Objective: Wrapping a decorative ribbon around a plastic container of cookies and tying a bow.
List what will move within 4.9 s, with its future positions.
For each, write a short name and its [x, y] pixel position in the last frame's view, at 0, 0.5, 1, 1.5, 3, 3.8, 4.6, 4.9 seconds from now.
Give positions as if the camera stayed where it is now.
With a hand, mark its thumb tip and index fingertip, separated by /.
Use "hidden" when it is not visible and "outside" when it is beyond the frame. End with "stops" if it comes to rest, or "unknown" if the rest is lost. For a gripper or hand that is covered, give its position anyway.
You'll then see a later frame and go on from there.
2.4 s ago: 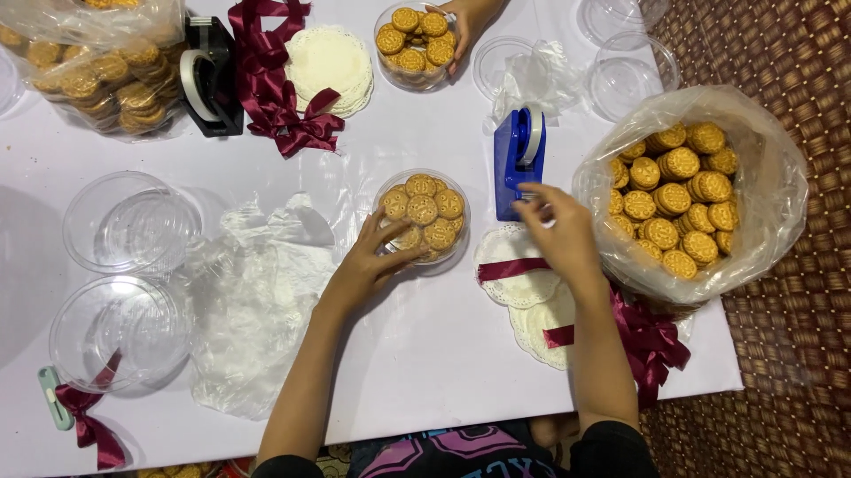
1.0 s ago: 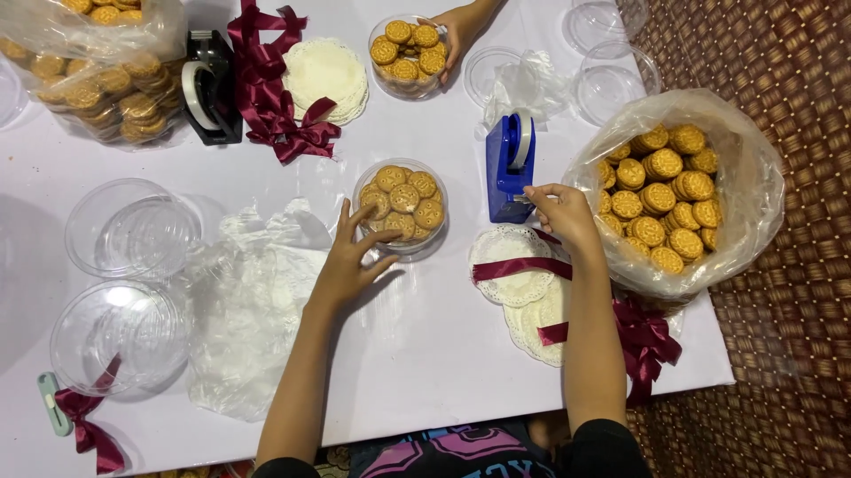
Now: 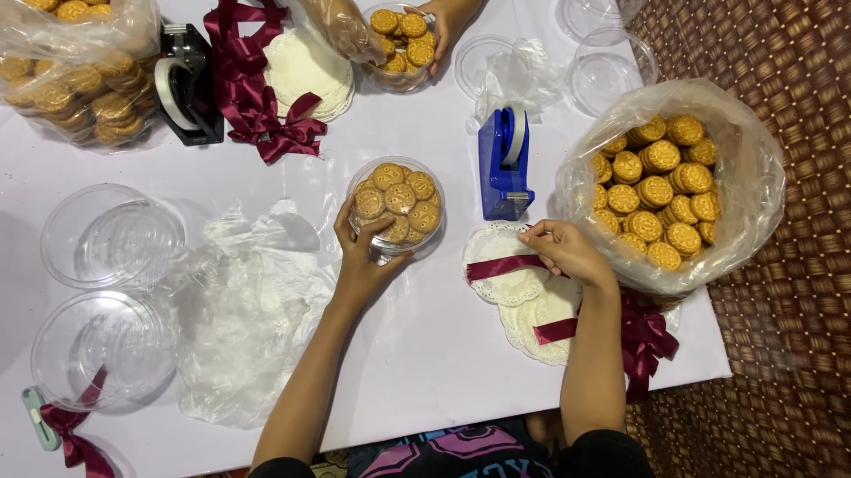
left hand: [414, 256]/[391, 221] [410, 257]/[389, 221] [411, 288]/[392, 243] [424, 283]/[402, 262] [408, 255]/[399, 258] [408, 253]/[398, 257] [412, 252]/[411, 229] [410, 251]/[412, 230]
right hand: [524, 239]/[524, 241] [535, 250]/[535, 248] [443, 268]/[447, 268] [435, 262]/[445, 268] [439, 247]/[444, 244] [439, 245]/[443, 244] [438, 243]/[445, 243] [440, 237]/[450, 239]

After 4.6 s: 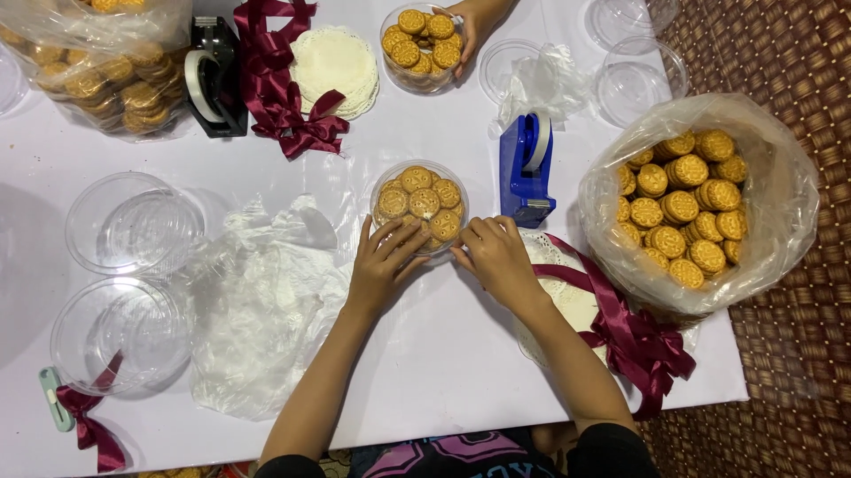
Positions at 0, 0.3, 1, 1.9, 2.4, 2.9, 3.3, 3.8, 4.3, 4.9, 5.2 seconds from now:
left hand: [429, 255]/[429, 233] [427, 254]/[430, 233] [430, 257]/[428, 236] [412, 265]/[418, 232] [432, 255]/[431, 230] [425, 266]/[407, 238] [426, 268]/[411, 224] [422, 274]/[413, 230] [422, 275]/[413, 231] [413, 288]/[407, 243] [429, 287]/[418, 271]
right hand: [455, 248]/[462, 248] [458, 241]/[468, 244] [458, 242]/[455, 209] [542, 189]/[542, 195] [544, 195]/[543, 202] [547, 213]/[545, 221] [544, 235]/[542, 240] [540, 250]/[540, 254] [553, 264]/[555, 268] [458, 296]/[457, 294] [444, 291]/[443, 288]

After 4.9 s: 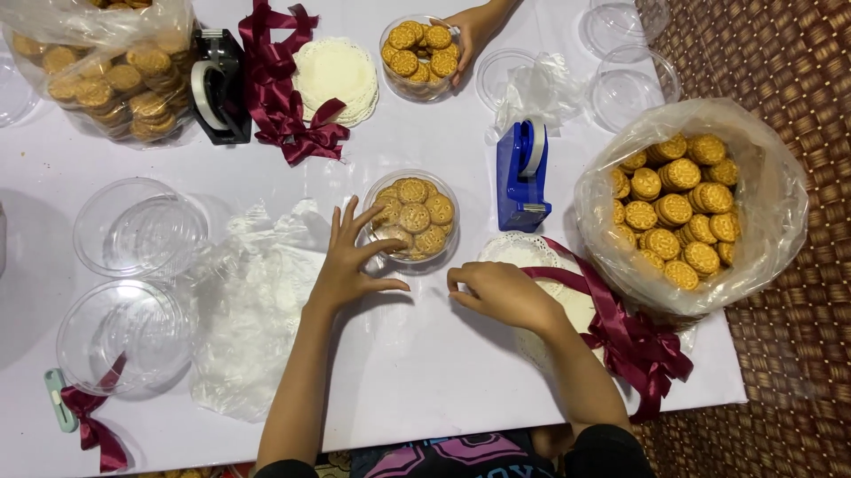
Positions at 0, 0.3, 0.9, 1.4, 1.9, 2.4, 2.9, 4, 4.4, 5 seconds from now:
left hand: [412, 289]/[407, 245] [428, 287]/[417, 272] [410, 270]/[400, 271] [409, 266]/[401, 266] [410, 267]/[403, 269] [408, 266]/[401, 268] [407, 265]/[399, 266] [417, 260]/[424, 241] [432, 270]/[433, 247] [430, 262]/[408, 218]
right hand: [456, 296]/[456, 294] [443, 291]/[442, 289] [448, 270]/[452, 269] [446, 262]/[450, 258] [449, 267]/[453, 266] [449, 262]/[454, 260] [444, 254]/[456, 256] [441, 248]/[433, 226] [442, 268]/[431, 212] [456, 246]/[459, 207]

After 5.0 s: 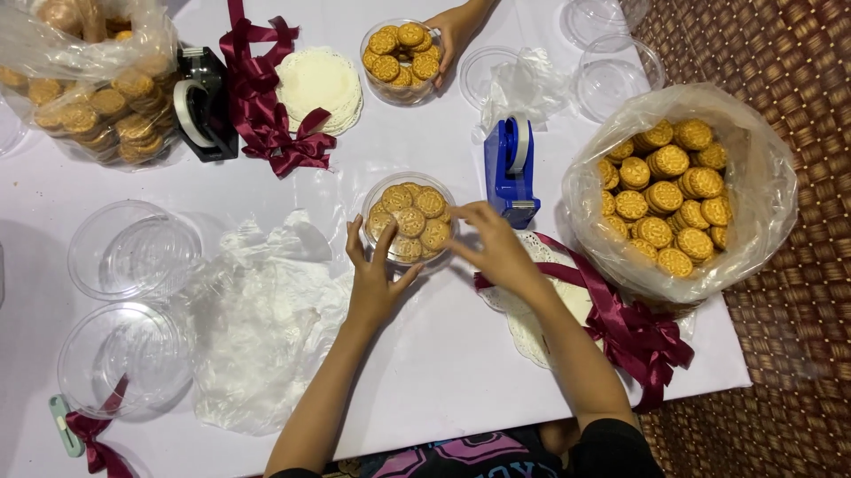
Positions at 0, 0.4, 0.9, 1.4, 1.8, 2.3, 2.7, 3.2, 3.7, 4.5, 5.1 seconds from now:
left hand: [422, 267]/[397, 225] [421, 266]/[417, 236] [392, 258]/[400, 239] [391, 257]/[394, 234] [392, 259]/[395, 235] [401, 270]/[389, 241] [426, 308]/[416, 279] [409, 277]/[409, 275] [411, 268]/[412, 263] [413, 265]/[404, 270] [413, 268]/[400, 284]
right hand: [447, 250]/[447, 210] [525, 193]/[526, 196] [530, 198]/[529, 203] [534, 229]/[532, 233] [529, 240]/[529, 246] [524, 268]/[524, 268] [436, 295]/[437, 292] [439, 278]/[441, 274] [445, 259]/[449, 255] [444, 248]/[449, 248] [445, 255]/[451, 254]

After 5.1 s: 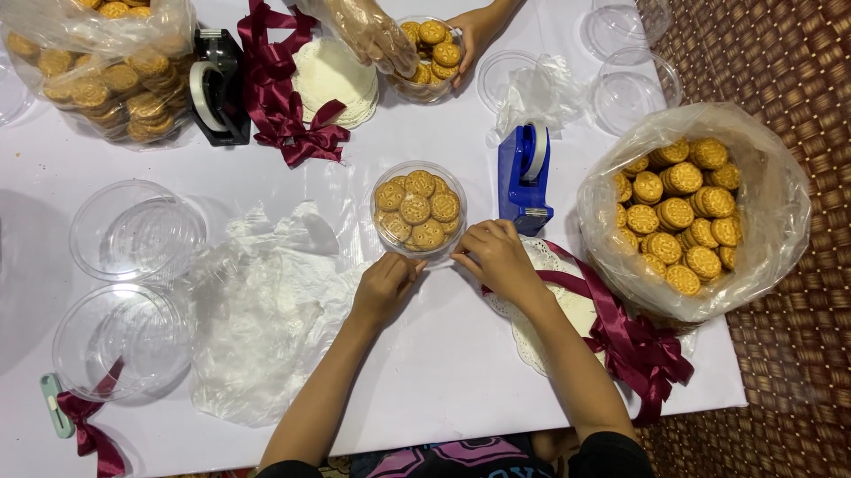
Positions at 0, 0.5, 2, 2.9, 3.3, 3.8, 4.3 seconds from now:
long burgundy satin ribbon strip: [566, 280] [566, 280] [566, 280] [566, 280] [603, 280] [597, 277] [535, 254]
left hand: [422, 266]/[408, 281] [420, 261]/[406, 278] [416, 255]/[420, 241] [363, 246]/[373, 235] [521, 296]/[524, 265] [531, 281]/[544, 273] [507, 262]/[518, 251]
right hand: [454, 255]/[460, 254] [453, 249]/[459, 247] [465, 227]/[478, 222] [593, 265]/[584, 256] [593, 265]/[584, 255] [588, 265]/[582, 254] [534, 265]/[525, 260]

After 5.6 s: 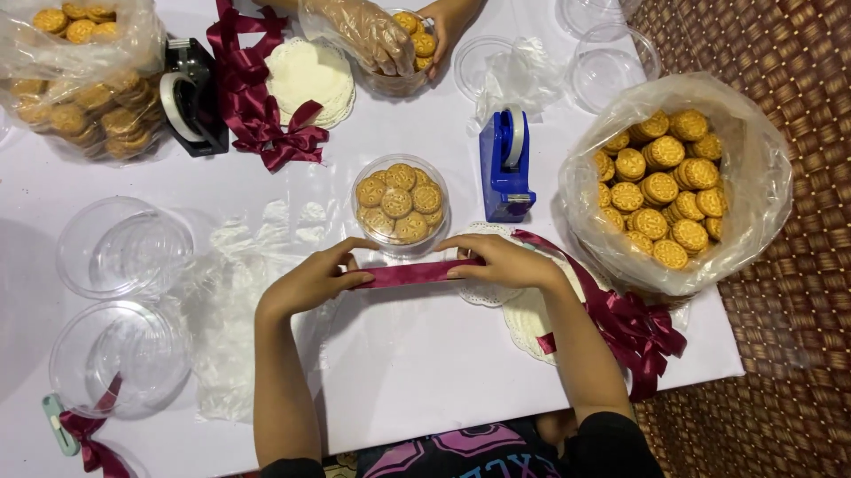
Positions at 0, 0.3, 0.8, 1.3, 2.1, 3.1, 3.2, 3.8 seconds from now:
long burgundy satin ribbon strip: [415, 272] [402, 279] [400, 289] [405, 287] [402, 277] [408, 285] stops
white lace paper doily: [489, 266] [489, 266] [489, 266] [511, 266] [513, 259] [529, 289] [545, 281] [545, 281]
left hand: [368, 276]/[374, 255] [322, 287]/[323, 286] [322, 297]/[322, 291] [352, 294]/[358, 290] [334, 289]/[337, 287] [349, 292]/[353, 290] [348, 292]/[352, 290] [343, 295]/[347, 293]
right hand: [447, 273]/[433, 247] [484, 267]/[475, 263] [472, 264]/[452, 253] [507, 260]/[485, 239] [528, 243]/[534, 227] [502, 273]/[500, 247] [470, 294]/[472, 265] [487, 290]/[474, 271]

